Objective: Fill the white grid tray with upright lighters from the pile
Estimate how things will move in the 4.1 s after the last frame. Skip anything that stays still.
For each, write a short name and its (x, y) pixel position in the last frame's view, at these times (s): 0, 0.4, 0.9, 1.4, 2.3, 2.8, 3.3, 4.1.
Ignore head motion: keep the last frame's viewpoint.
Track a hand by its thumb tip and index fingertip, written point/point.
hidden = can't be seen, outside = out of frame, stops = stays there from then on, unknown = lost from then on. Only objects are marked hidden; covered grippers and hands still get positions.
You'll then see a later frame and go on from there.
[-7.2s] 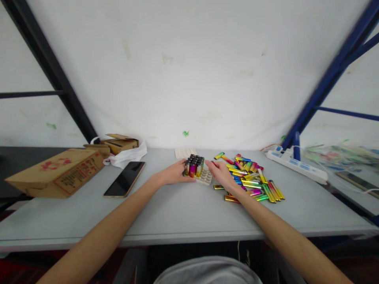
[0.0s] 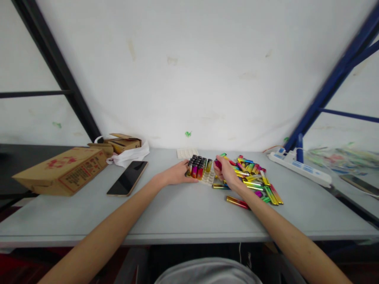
magenta-gold lighter: (218, 165) (217, 166) (213, 171) (209, 168) stops
blue-gold lighter: (222, 186) (222, 186) (222, 186) (222, 186) (229, 183) (217, 163) (218, 167) (218, 169)
right hand: (215, 154)/(219, 168) (215, 155)/(217, 169) (210, 163)/(213, 167) (209, 166)/(211, 168) (217, 174)/(220, 172) (219, 162)/(220, 159) (218, 158)/(215, 164) (215, 160)/(217, 173)

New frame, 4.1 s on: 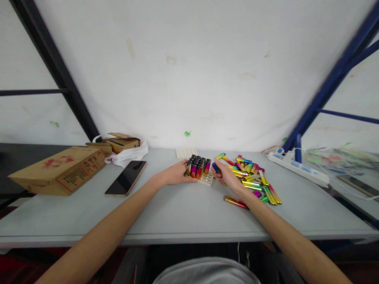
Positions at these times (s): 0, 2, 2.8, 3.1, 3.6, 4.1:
blue-gold lighter: (216, 169) (206, 168) (206, 168) (206, 168) (206, 168) hidden
gold lighter: hidden (227, 158) (220, 164) (220, 163) (209, 175) (205, 173)
right hand: (214, 160)/(215, 173) (222, 158)/(223, 161) (216, 162)/(225, 172) (216, 162)/(222, 171) (208, 168)/(215, 176) (204, 170)/(211, 174)

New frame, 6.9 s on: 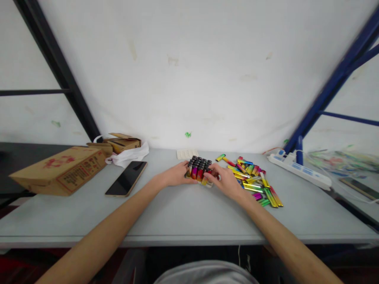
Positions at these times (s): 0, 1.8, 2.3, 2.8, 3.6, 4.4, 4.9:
blue-gold lighter: hidden (222, 159) (226, 160) (222, 167) (215, 169) stops
blue-gold lighter: hidden hidden hidden hidden hidden (247, 161) (242, 152)
right hand: (205, 174)/(206, 173) (217, 162)/(217, 160) (222, 156)/(222, 165) (217, 167)/(223, 175) (215, 167)/(219, 171) (245, 160)/(242, 158) (240, 151)/(240, 150)

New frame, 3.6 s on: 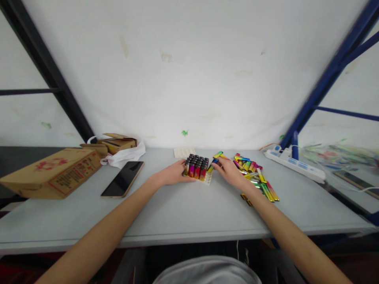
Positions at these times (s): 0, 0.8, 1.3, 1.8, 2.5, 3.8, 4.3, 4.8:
blue-gold lighter: hidden (244, 157) (239, 148) (221, 157) (221, 165) (212, 168) stops
right hand: (212, 164)/(216, 168) (243, 157)/(240, 155) (237, 148)/(237, 147) (219, 151)/(217, 159) (213, 163)/(221, 172) (211, 167)/(218, 170) (216, 151)/(221, 150) (212, 144)/(214, 148)

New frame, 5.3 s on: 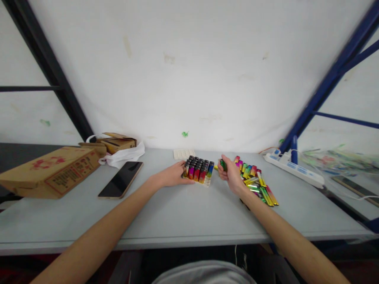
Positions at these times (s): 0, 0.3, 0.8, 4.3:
green-gold lighter: (223, 165) (222, 168) (216, 175) (210, 171)
right hand: (221, 156)/(223, 169) (219, 162)/(222, 172) (212, 168)/(217, 169) (251, 163)/(246, 171)

